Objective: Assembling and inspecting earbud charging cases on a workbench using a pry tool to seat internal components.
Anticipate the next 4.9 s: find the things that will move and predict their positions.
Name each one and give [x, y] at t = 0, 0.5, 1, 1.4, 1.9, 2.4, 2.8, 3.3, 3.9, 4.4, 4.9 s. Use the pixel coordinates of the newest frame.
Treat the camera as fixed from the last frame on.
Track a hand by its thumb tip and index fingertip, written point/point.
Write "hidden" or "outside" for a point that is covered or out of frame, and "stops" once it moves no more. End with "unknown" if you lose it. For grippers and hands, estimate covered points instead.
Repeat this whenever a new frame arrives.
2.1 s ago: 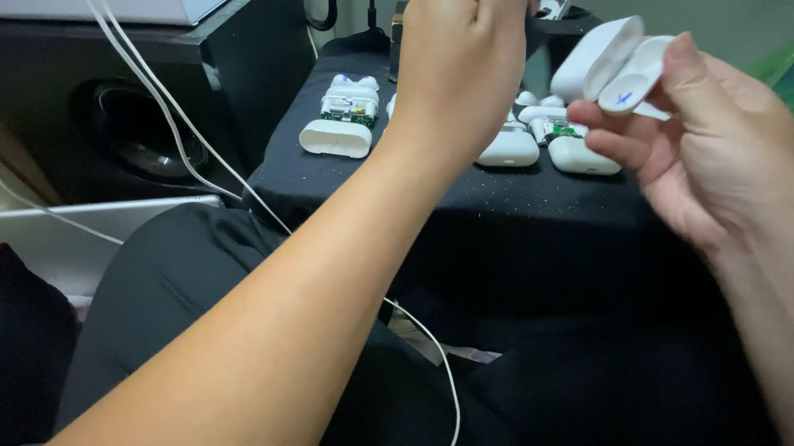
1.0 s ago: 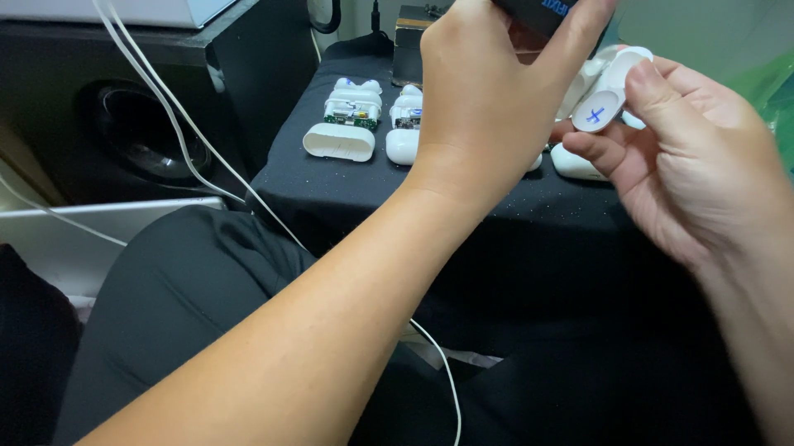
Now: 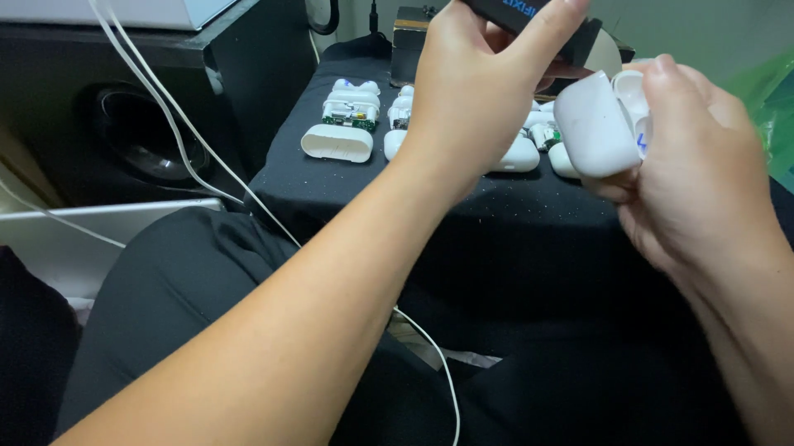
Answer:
black iFixit pry tool: [531, 17] [592, 31] [590, 34] [554, 44] [630, 52] [592, 46] [577, 60] [594, 52] [601, 51] [538, 34] outside
white earbud case body shell: [595, 126] [619, 163] [648, 172] [673, 192] [667, 216] [690, 203] [676, 195] [654, 127] [640, 121] [608, 83] [493, 1]
white inner lid liner with blue mark: [635, 109] [645, 129] [667, 134] [678, 145] [668, 170] [674, 159] [671, 144] [664, 67] [666, 62] [686, 67] [693, 86]
white earbud case outer lid: [638, 109] [647, 127] [669, 132] [679, 142] [668, 166] [674, 155] [672, 140] hidden hidden hidden [532, 182]
left hand: outside/[542, 53] [641, 33]/[639, 21] [636, 40]/[648, 14] [597, 33]/[600, 38] [674, 69]/[672, 57] [635, 47]/[643, 34] [628, 48]/[634, 64] [650, 81]/[607, 130] [651, 75]/[604, 123] [591, 28]/[565, 82] outside/[454, 0]
right hand: [659, 56]/[623, 83] [632, 93]/[599, 88] [647, 93]/[600, 114] [644, 94]/[598, 160] [658, 67]/[569, 155] [660, 56]/[570, 115] [655, 66]/[582, 138] [654, 63]/[644, 77] [661, 64]/[660, 48] [725, 38]/[728, 19] [691, 91]/[716, 65]

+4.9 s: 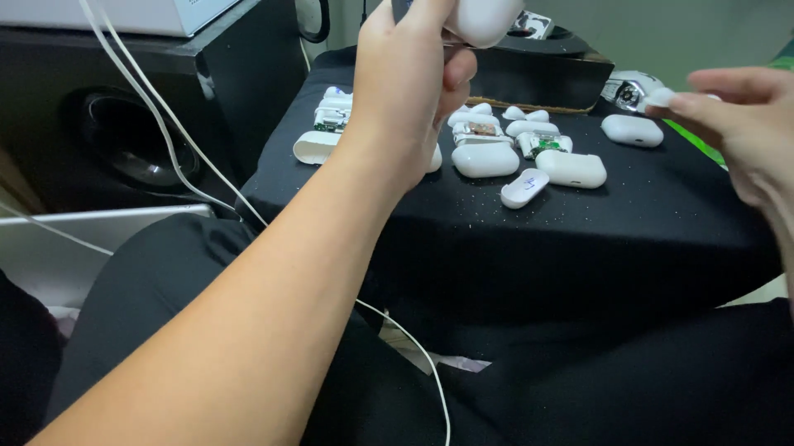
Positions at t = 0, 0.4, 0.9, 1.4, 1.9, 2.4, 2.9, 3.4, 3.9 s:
black iFixit pry tool: [401, 9] [411, 16] [427, 18] [417, 21] [404, 11] [410, 16] [412, 17] [410, 18] [435, 23]
white earbud case body shell: [486, 17] [489, 28] [502, 37] [495, 36] [481, 27] [487, 31] [488, 34] [486, 33] [535, 23]
white inner lid liner with blue mark: [670, 99] [628, 125] [582, 122] stops
white earbud case outer lid: [525, 188] [525, 188] [525, 188] [525, 188] [604, 119] [610, 147] [593, 137] hidden hidden
glossy white earbud case shell: [485, 160] [485, 160] [485, 160] [485, 160] [485, 160] [485, 160] [485, 160] [484, 159] [506, 172]
left hand: outside/[449, 15] outside/[438, 32] outside/[457, 42] outside/[440, 35] outside/[437, 31] outside/[442, 31] outside/[442, 31] outside/[438, 33] outside/[470, 31]
right hand: [669, 103]/[691, 80] [623, 139]/[626, 111] [586, 128]/[583, 118] [546, 166]/[535, 130] [627, 99]/[616, 103] [611, 115]/[600, 126] [598, 146]/[590, 133] [496, 184]/[485, 151] [546, 70]/[537, 50]

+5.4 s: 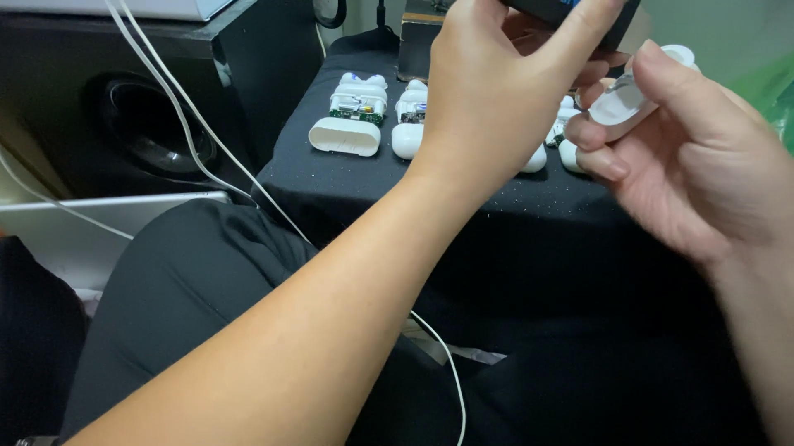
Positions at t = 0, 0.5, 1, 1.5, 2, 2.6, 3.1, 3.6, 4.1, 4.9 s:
black iFixit pry tool: [573, 12] [593, 9] [578, 6] [558, 9] [602, 1] [533, 26] [614, 4] [615, 6] [611, 19] [615, 58]
white earbud case body shell: [639, 94] [635, 103] [653, 112] [663, 108] [676, 113] [665, 92] [673, 94] [657, 107] [639, 130] [654, 124]
inner case frame with blue circuit board: [630, 89] [627, 100] [649, 115] [657, 119] [676, 91] [667, 83] [678, 86] [663, 95] [642, 116] [646, 99]
left hand: outside/[583, 34] [644, 9]/[603, 41] [628, 9]/[612, 28] outside/[607, 36] [616, 13]/outside [566, 13]/[588, 25] [633, 14]/outside [643, 21]/outside [645, 29]/[642, 3] [640, 124]/[605, 106]
right hand: [639, 47]/[595, 70] [621, 65]/[588, 81] [633, 96]/[612, 117] [613, 112]/[624, 125] [602, 123]/[636, 122] [609, 116]/[619, 96] [611, 126]/[660, 91] [605, 144]/[605, 85] [591, 170]/[588, 113] [600, 154]/[607, 147]

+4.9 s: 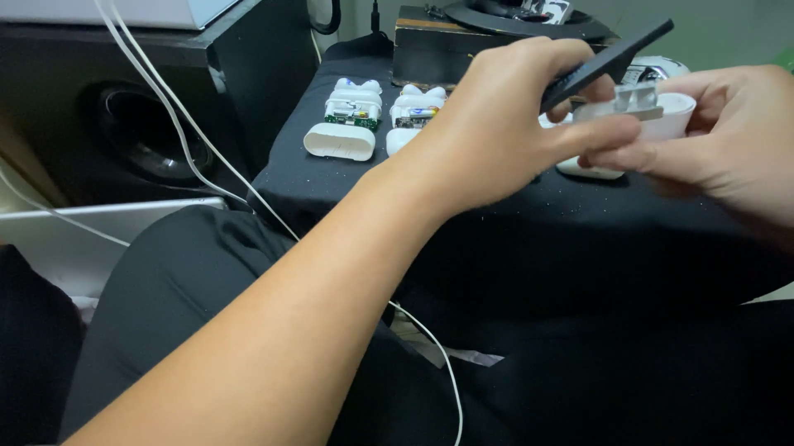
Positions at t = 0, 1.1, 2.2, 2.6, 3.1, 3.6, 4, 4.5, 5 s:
black iFixit pry tool: [605, 62] [556, 34] [497, 21] [502, 21] [497, 24] [506, 28] [518, 32] [570, 58] [570, 53]
white earbud case body shell: [645, 126] [646, 125] [672, 163] [663, 167] [659, 166] [664, 171] stops
inner case frame with blue circuit board: [636, 102] [636, 58] [579, 27] [583, 33] [577, 31] [585, 44] [592, 58] [613, 117] [622, 117]
left hand: [630, 126]/[597, 109] [624, 51]/[598, 102] [566, 19]/[570, 58] [566, 21]/[572, 65] [563, 21]/[571, 60] [574, 32]/[576, 62] [580, 49]/[575, 84] [618, 108]/[576, 146] [622, 95]/[597, 141]
right hand: [593, 156]/[600, 149] [610, 146]/[610, 131] [673, 187]/[665, 147] [673, 185]/[652, 150] [599, 184]/[593, 150] [662, 197]/[658, 147] [659, 198]/[649, 153] [615, 161]/[613, 77] [631, 161]/[631, 65]

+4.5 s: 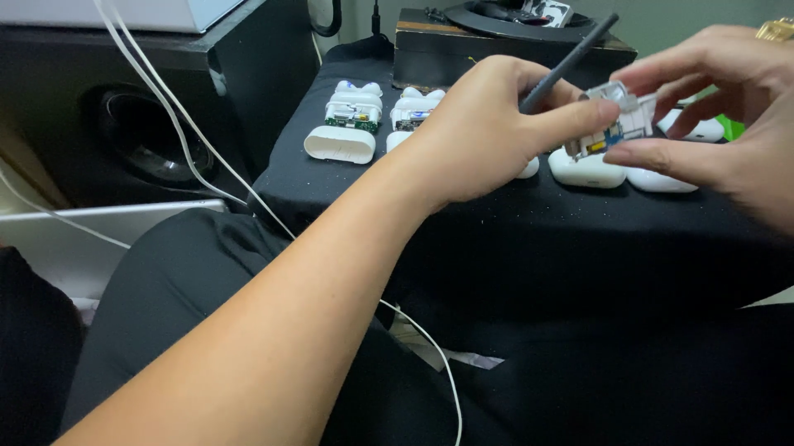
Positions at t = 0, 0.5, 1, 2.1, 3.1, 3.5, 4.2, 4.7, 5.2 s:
black iFixit pry tool: [568, 62] [569, 57] [564, 50] [520, 32] [521, 41] [520, 37] [519, 37] [524, 38] [524, 47]
inner case frame with blue circuit board: [612, 120] [620, 119] [623, 115] [637, 140] [630, 144] stops
white earbud case with hinged lid: [692, 126] [692, 126] [692, 126] [692, 126] [692, 126] [692, 126] [692, 126] [682, 124] [650, 80]
left hand: [617, 111]/[574, 149] [620, 99]/[595, 144] [617, 105]/[587, 79] [560, 61]/[552, 58] [560, 67]/[558, 70] [557, 65]/[555, 68] [556, 66]/[554, 69] [557, 70]/[558, 74] [581, 54]/[567, 70]
right hand: [614, 164]/[612, 80] [630, 163]/[630, 68] [620, 162]/[624, 60] [642, 148]/[632, 128] [657, 173]/[681, 164] [656, 174]/[671, 162] [687, 197]/[670, 159] [665, 116]/[714, 105] [639, 130]/[656, 31]

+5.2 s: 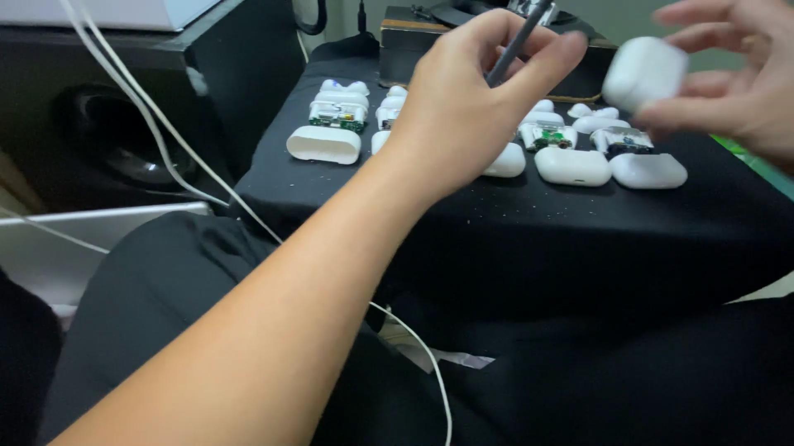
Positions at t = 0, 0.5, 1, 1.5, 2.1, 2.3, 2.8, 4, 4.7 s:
black iFixit pry tool: [517, 42] [508, 37] [476, 30] [527, 42] [536, 18] [532, 21] [539, 18] [544, 25] [551, 17]
white earbud case with hinged lid: [645, 76] [610, 69] [587, 27] [624, 41] [578, 87] [579, 87] [590, 90] [592, 131] [605, 151]
left hand: [576, 49]/[561, 66] [573, 46]/[586, 55] [569, 26]/[555, 27] [576, 28]/[569, 70] outside/[533, 29] outside/[530, 40] outside/[539, 38] outside/[545, 15] [583, 8]/outside
right hand: [633, 126]/[649, 26] [653, 109]/outside [645, 45]/[593, 34] [670, 34]/[627, 38] [600, 78]/[600, 60] [601, 77]/[597, 56] [616, 66]/[591, 48] [626, 88]/[594, 85] [614, 90]/[554, 104]

